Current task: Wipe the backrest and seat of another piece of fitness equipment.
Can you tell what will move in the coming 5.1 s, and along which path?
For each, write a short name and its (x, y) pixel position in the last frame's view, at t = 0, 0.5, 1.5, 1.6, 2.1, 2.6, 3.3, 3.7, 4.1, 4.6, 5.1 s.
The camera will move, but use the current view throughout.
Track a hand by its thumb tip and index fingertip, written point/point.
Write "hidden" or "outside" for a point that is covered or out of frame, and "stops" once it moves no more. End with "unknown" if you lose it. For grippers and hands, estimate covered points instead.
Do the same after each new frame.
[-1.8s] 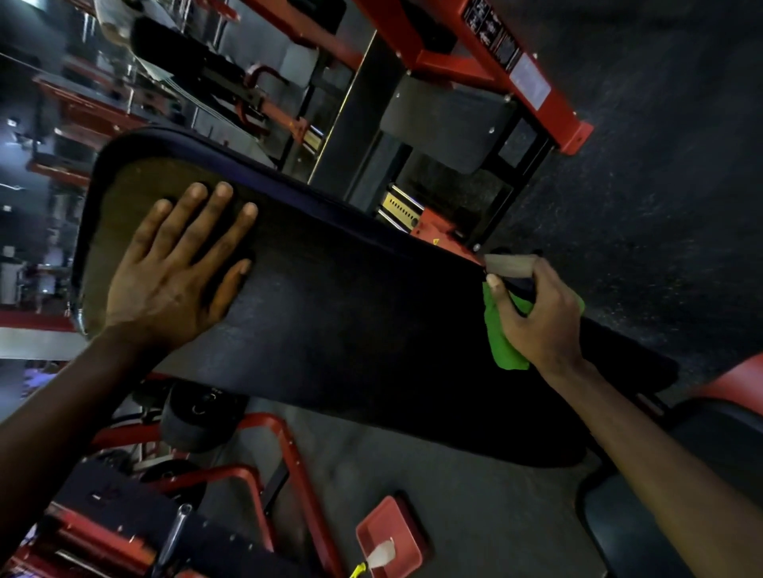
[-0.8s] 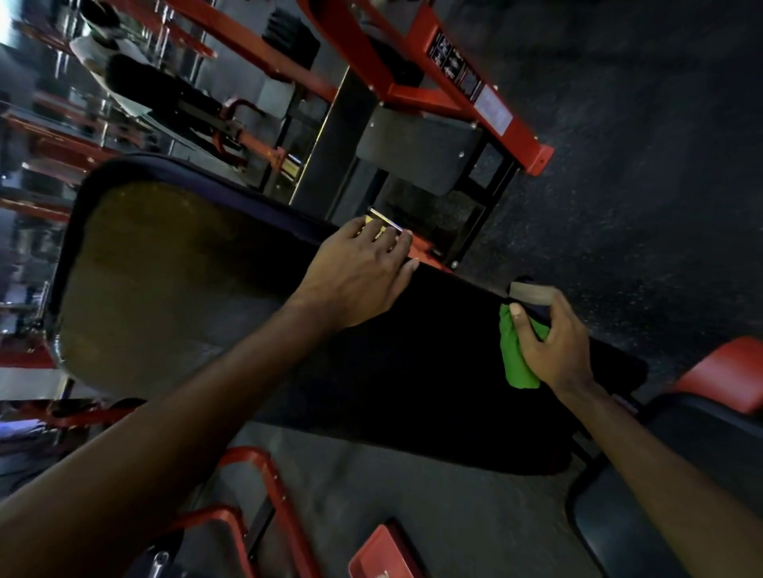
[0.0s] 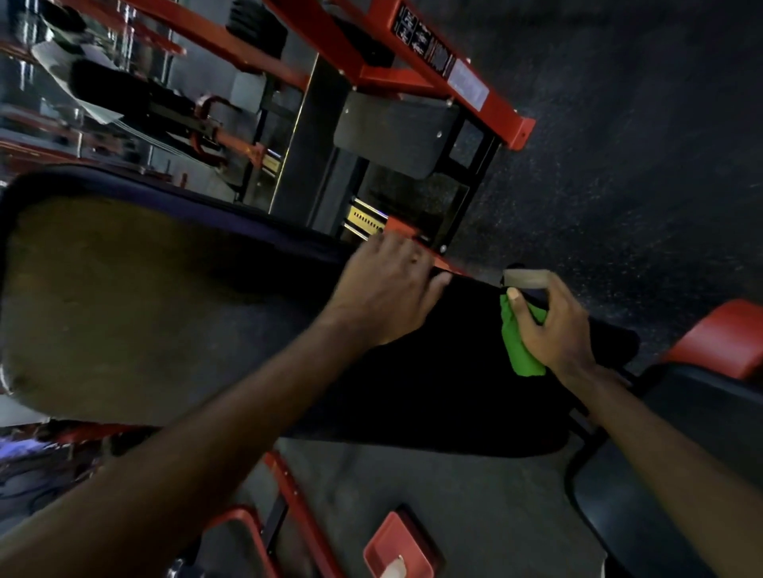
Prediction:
green cloth and scrub brush bundle: (523, 321) (538, 324) (587, 330) (591, 328) (606, 328) (510, 307) (395, 281) (397, 292) (299, 273) (24, 251) (38, 370)
left hand: (444, 271)/(411, 264) (468, 267)/(437, 276) (486, 269)/(453, 277) (487, 268)/(454, 278) (483, 268)/(453, 278) (485, 269)/(459, 280) (322, 223)/(295, 227) (260, 212)/(247, 225) (49, 241)/(5, 160) outside/(4, 278) (6, 370)/(14, 328)
right hand: (512, 287)/(519, 283) (531, 288)/(537, 285) (584, 300)/(589, 296) (589, 297)/(594, 295) (602, 300)/(608, 296) (504, 275)/(513, 264) (380, 243)/(399, 226) (377, 265)/(400, 237) (262, 236)/(292, 202) outside outside

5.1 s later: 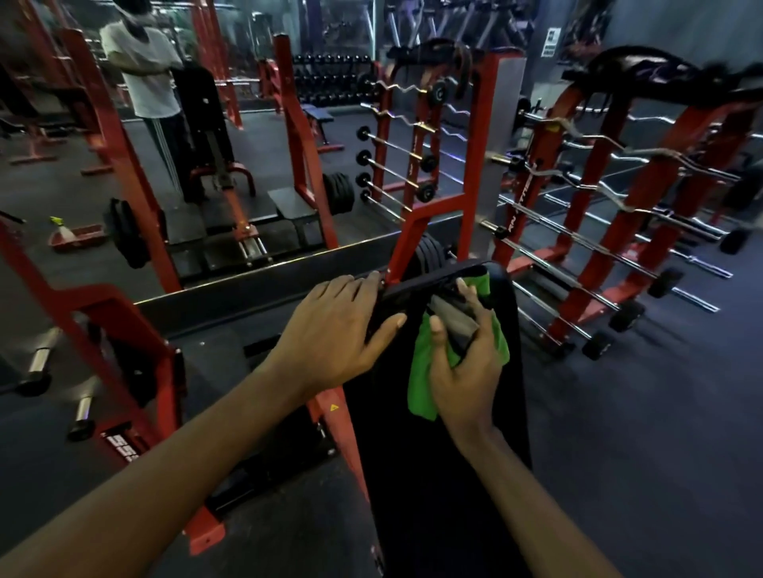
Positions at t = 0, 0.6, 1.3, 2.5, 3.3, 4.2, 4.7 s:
green cloth and scrub brush bundle: (447, 346) (448, 281) (439, 275) (387, 295) (467, 269) (511, 348) (511, 323)
left hand: (395, 315)/(366, 282) (392, 318)/(372, 288) (376, 349)/(382, 296) (396, 412)/(416, 374) (388, 340)/(393, 287) (420, 324)/(429, 272) (420, 325)/(429, 272)
right hand: (436, 320)/(456, 294) (432, 236)/(441, 226) (410, 242)/(421, 232) (337, 284)/(343, 261) (437, 240)/(448, 224) (523, 320)/(535, 312) (521, 292)/(533, 291)

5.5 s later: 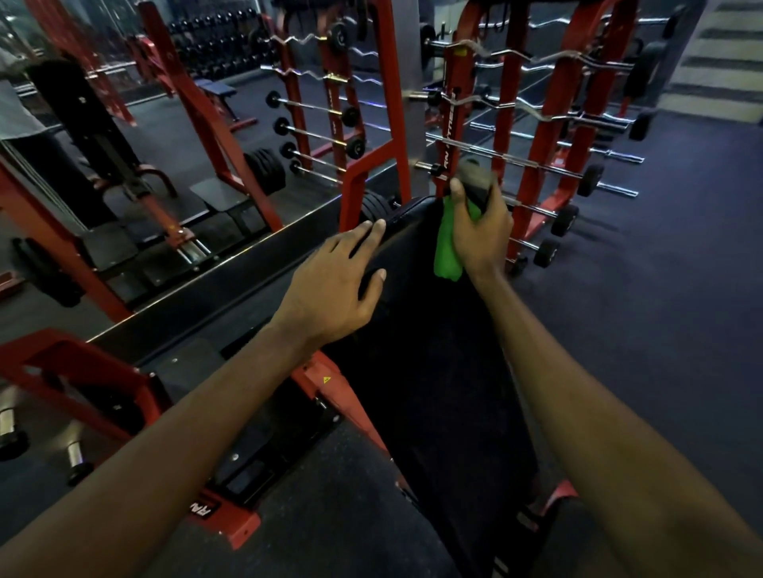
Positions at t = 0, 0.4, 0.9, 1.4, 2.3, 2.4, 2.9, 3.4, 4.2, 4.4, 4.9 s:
green cloth and scrub brush bundle: (459, 222) (435, 154) (344, 146) (194, 184) outside outside outside hidden hidden outside outside
left hand: (380, 269)/(375, 220) (326, 211)/(330, 214) (203, 158)/(231, 198) (24, 215)/(45, 233) outside outside unknown
right hand: (455, 180)/(463, 175) (425, 112)/(435, 103) (313, 98)/(326, 90) (125, 144)/(161, 141) outside outside unknown

